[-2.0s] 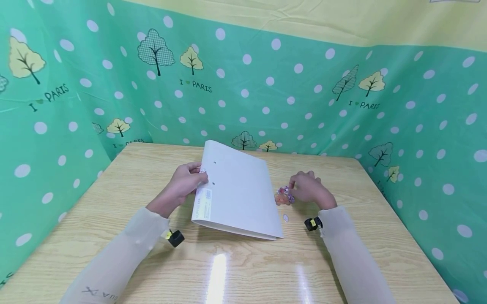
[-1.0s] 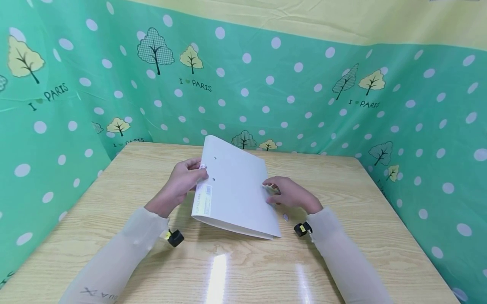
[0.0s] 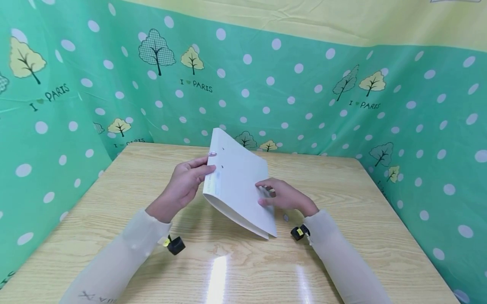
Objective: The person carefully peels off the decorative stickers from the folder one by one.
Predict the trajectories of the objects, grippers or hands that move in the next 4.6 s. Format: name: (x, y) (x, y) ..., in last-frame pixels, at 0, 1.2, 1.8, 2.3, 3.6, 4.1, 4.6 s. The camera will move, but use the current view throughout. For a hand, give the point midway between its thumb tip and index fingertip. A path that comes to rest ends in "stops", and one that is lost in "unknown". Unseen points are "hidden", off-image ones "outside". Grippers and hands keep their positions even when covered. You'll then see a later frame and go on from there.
small pink and white sticker: (212, 155) (212, 155) (212, 155) (215, 145) (221, 138) (246, 144) (267, 158)
right hand: (254, 194) (246, 167) (225, 150) (214, 148) (222, 142) (246, 146) (266, 159)

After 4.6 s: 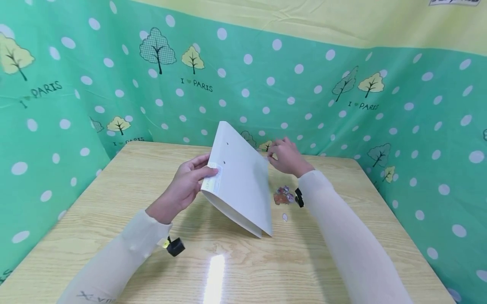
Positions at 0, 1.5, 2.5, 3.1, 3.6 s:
white folder: (239, 180) (240, 180) (237, 176) (229, 165) (226, 155)
small pink and white sticker: (268, 157) (282, 182) hidden hidden hidden
left hand: (211, 163) (212, 162) (211, 159) (209, 147) (216, 136)
right hand: (266, 159) (279, 182) (254, 180) (242, 173) (231, 168)

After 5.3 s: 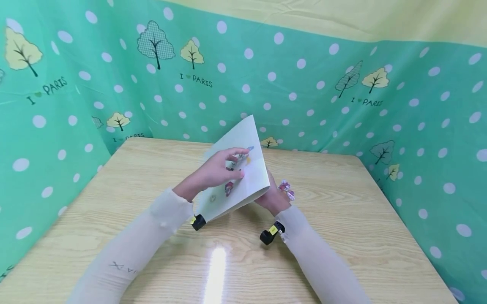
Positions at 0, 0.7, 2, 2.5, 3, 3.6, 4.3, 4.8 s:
white folder: (235, 171) (230, 177) (228, 186) (228, 186) (228, 186) (228, 186) (227, 186) (227, 181)
left hand: (244, 163) (237, 180) (220, 191) unknown
right hand: (248, 161) (252, 165) (255, 188) (252, 185) (247, 191) stops

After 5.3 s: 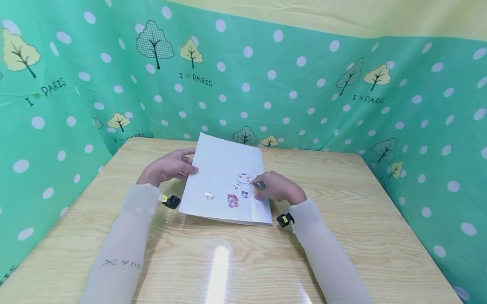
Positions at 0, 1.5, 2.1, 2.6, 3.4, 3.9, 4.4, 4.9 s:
small black and white cartoon sticker: (237, 186) (237, 186) (240, 183) (240, 183) (267, 186) (272, 192) hidden hidden
right hand: (250, 191) (239, 184) (240, 185) (241, 185) (267, 186) (274, 193) (260, 185) (248, 190)

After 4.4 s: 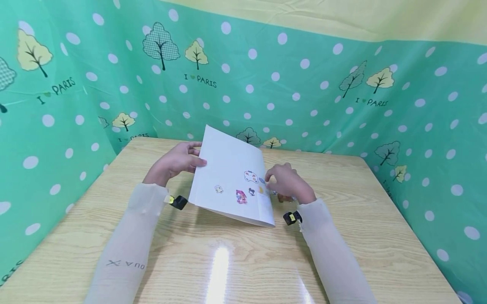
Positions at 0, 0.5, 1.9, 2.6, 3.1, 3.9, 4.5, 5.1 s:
small dark purple cartoon sticker: (252, 192) (252, 192) (253, 191) (252, 191) (254, 191) (272, 190) (275, 194) (276, 195)
right hand: (262, 185) (250, 190) (255, 191) (250, 190) (254, 192) (267, 187) (280, 196) (266, 189)

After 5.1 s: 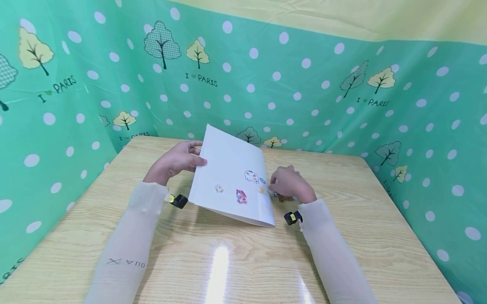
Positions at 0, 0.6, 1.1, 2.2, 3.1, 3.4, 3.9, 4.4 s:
right hand: (267, 188) (258, 192) (260, 194) (259, 191) (260, 192) (258, 193) (257, 195) (262, 192)

